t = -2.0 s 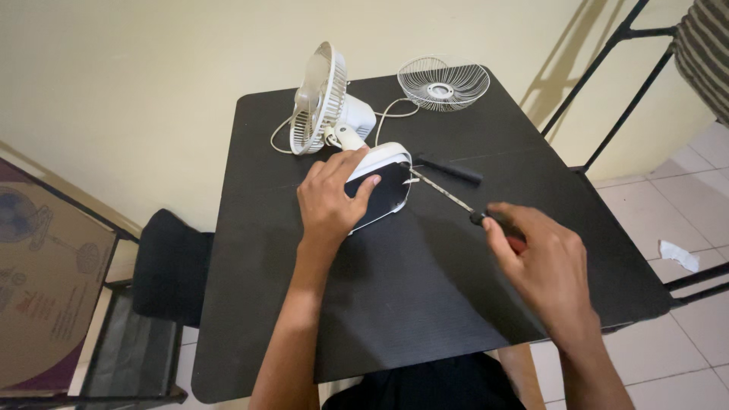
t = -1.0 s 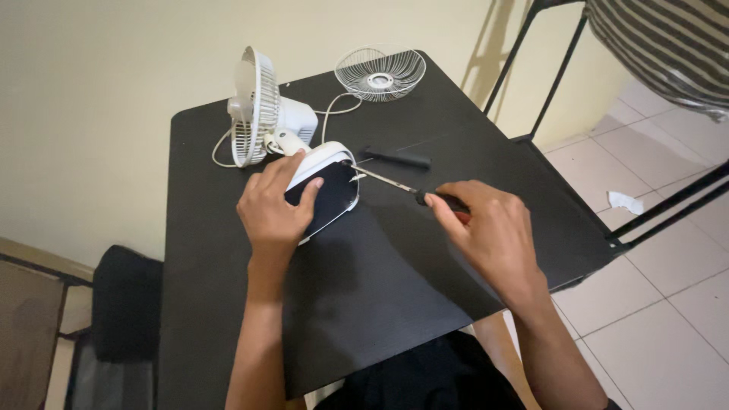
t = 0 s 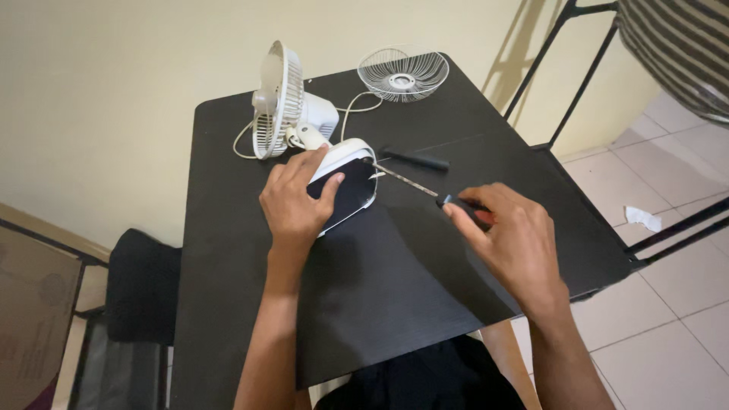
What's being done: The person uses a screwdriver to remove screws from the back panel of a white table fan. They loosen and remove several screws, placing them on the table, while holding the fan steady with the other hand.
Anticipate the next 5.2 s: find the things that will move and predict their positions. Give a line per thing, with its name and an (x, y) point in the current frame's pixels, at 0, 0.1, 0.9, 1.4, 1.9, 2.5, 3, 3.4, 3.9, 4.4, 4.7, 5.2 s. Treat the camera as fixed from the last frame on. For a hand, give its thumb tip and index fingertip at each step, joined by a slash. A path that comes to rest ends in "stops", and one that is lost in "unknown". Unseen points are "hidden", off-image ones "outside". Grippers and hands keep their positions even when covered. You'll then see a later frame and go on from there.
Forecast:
right hand: (448, 208)/(464, 200) (446, 211)/(463, 199) (446, 216)/(459, 195) (454, 208)/(462, 200) (469, 204)/(464, 195) (452, 217)/(463, 180) (448, 218)/(463, 196) (458, 206)/(464, 202) (451, 215)/(464, 187) (452, 214)/(465, 185) (456, 207)/(463, 191) (447, 222)/(462, 183)

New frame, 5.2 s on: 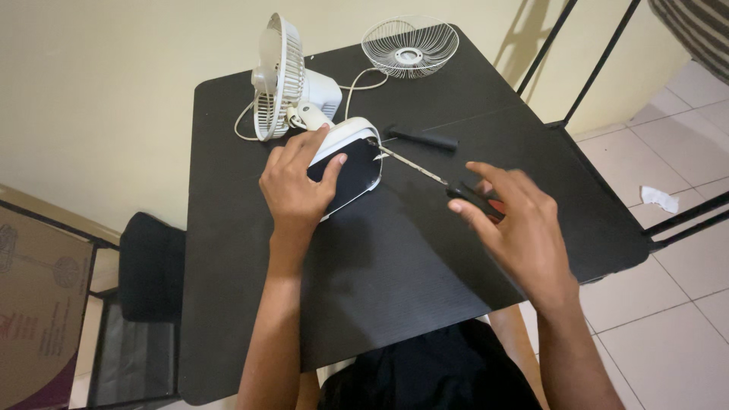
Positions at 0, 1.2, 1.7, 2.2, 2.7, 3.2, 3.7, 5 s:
black and red screwdriver: (452, 189) (451, 196) (453, 181) (400, 150) (403, 145) (413, 153) (462, 159) (430, 191)
small metal screw: hidden (371, 145) (371, 145) (374, 149) (376, 154) (378, 158) (445, 171) hidden
right hand: (452, 207)/(470, 166) (455, 212)/(461, 190) (452, 195)/(458, 186) (372, 154)/(375, 161) (370, 142)/(368, 156) (388, 162)/(389, 163) (453, 173)/(455, 168) (408, 202)/(412, 193)

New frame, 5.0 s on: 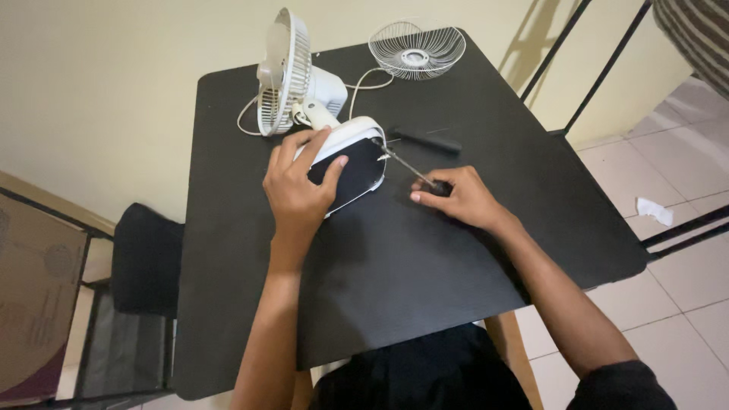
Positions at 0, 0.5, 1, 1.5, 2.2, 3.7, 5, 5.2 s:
black and red screwdriver: (436, 186) (427, 171) (411, 190) (385, 221) (378, 223) (381, 224) (372, 216) (370, 216)
left hand: (345, 156)/(327, 126) (310, 144)/(313, 127) (291, 174)/(287, 143) (284, 177)/(287, 148) (284, 177)/(289, 152) (292, 172)/(292, 148) (302, 161)/(293, 138) (303, 161)/(292, 138)
right hand: (414, 196)/(418, 187) (414, 188)/(415, 175) (403, 208)/(402, 205) (380, 232)/(371, 234) (370, 236)/(360, 235) (373, 233)/(362, 236) (382, 198)/(357, 217) (386, 200)/(362, 217)

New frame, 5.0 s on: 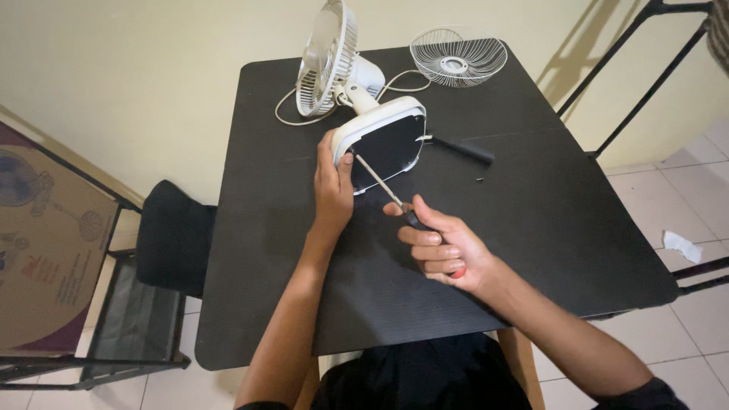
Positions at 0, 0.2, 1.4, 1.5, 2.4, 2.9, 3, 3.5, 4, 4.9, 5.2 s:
black and red screwdriver: (408, 212) (406, 213) (402, 212) (402, 210) (410, 212) (395, 222) (394, 220) (397, 219) (400, 219) (404, 218) (418, 207)
right hand: (420, 196)/(394, 211) (423, 199)/(398, 212) (408, 203)/(379, 215) (406, 203)/(377, 214) (418, 195)/(398, 213) (407, 206)/(374, 212) (403, 207)/(382, 212) (398, 208)/(371, 210) (413, 203)/(373, 201) (407, 234)/(395, 193) (419, 223)/(412, 183)

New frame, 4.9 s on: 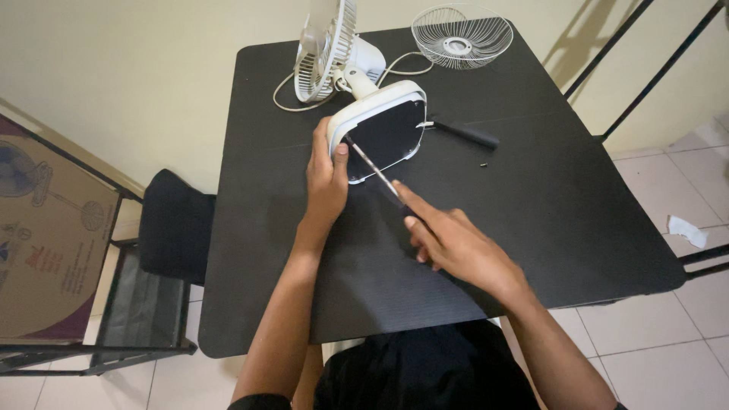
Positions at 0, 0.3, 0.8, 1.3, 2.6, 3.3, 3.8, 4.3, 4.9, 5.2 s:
black and red screwdriver: (404, 206) (419, 194) (417, 194) (392, 191) (393, 202) (382, 204) (378, 207) (381, 204) (393, 199) (382, 204)
right hand: (408, 222)/(396, 181) (420, 210)/(413, 169) (423, 219)/(422, 190) (399, 227)/(396, 185) (400, 201)/(374, 203) (397, 191)/(373, 207) (396, 196)/(375, 203) (398, 195)/(376, 199) (412, 198)/(370, 188) (399, 201)/(376, 206)

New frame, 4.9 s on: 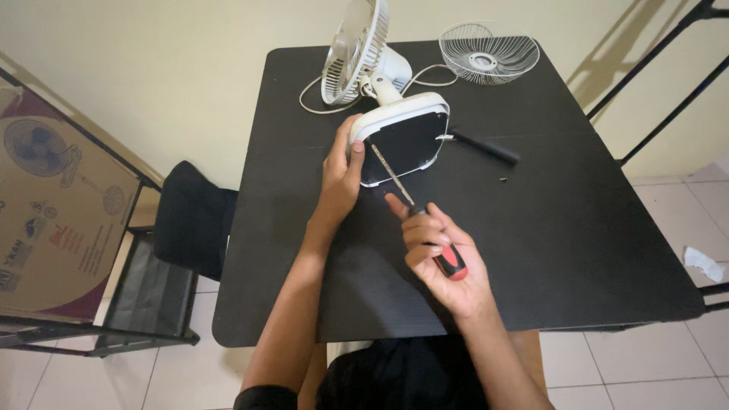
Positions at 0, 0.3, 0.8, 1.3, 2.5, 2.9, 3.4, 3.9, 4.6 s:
black and red screwdriver: (415, 207) (404, 212) (408, 213) (418, 223) (419, 217) (419, 216) (401, 210) (404, 209) (404, 223)
right hand: (434, 207)/(393, 195) (420, 209)/(399, 213) (427, 211)/(404, 211) (410, 242)/(406, 217) (416, 228)/(418, 197) (415, 225)/(417, 195) (396, 226)/(399, 191) (402, 221)/(401, 189) (412, 212)/(384, 195)

